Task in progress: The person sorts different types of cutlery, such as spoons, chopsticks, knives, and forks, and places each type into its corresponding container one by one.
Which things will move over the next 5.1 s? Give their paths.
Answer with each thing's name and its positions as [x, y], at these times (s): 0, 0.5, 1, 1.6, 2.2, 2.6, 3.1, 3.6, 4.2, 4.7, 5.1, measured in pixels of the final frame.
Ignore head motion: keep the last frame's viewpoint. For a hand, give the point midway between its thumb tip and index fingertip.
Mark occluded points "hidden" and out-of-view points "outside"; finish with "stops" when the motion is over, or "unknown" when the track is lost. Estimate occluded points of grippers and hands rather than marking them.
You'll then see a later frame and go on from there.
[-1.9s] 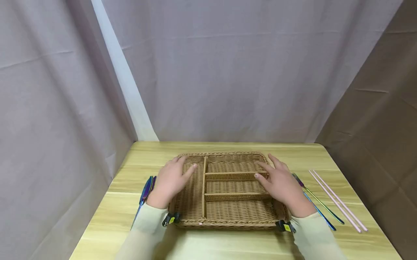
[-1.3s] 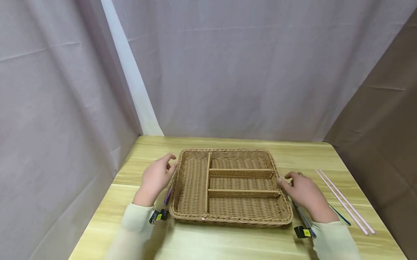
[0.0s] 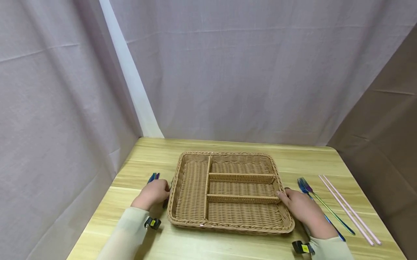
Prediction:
iridescent purple table knife: hidden hidden [169, 189] [168, 185] [168, 171] [181, 168] [186, 178] [188, 182] [189, 183] [185, 186] [184, 185]
left hand: [177, 192] [175, 193] [175, 194] [175, 191] [176, 179] [187, 177] [193, 186] [195, 187] [196, 187] [195, 184] [193, 181]

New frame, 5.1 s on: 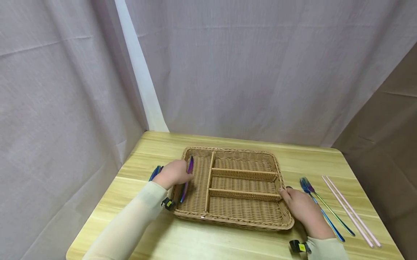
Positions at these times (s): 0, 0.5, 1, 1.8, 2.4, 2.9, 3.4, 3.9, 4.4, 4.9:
left hand: [195, 176] [187, 168] [175, 169] [160, 178] [156, 191] [157, 191] [156, 192] [156, 192] [159, 190] [161, 187]

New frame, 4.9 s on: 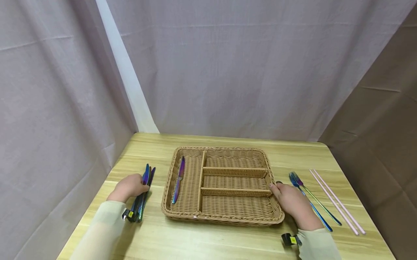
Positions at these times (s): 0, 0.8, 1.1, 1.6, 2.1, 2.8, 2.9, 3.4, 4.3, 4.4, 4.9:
iridescent blue-purple table knife: [143, 188] [151, 173] [154, 174] [157, 167] [168, 161] [182, 164] [184, 166] [188, 174] [185, 177] stops
left hand: [153, 189] [160, 177] [163, 174] [165, 166] [177, 160] [191, 166] [193, 166] [195, 172] [192, 174] stops

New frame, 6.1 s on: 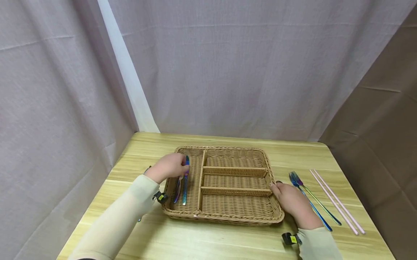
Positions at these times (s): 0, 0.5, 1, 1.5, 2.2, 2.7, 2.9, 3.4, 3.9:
left hand: [193, 169] [170, 169] [152, 185] [151, 192] [148, 197] stops

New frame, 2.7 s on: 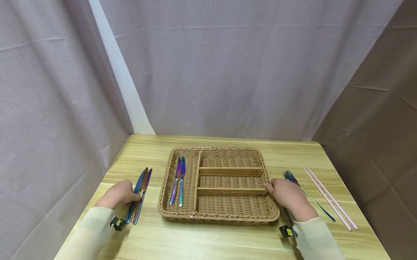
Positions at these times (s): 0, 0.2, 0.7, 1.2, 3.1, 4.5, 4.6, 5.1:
blue table knife: [134, 196] [134, 196] [135, 196] [136, 195] [134, 190] [162, 170] [164, 169] [176, 172]
left hand: [143, 199] [144, 198] [145, 198] [144, 198] [144, 189] [169, 168] [171, 168] [183, 171]

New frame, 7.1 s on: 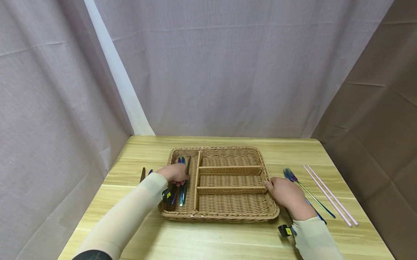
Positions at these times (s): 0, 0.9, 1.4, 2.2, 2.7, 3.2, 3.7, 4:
left hand: [193, 180] [193, 180] [192, 180] [194, 179] [189, 169] [166, 167] [145, 187] [144, 193]

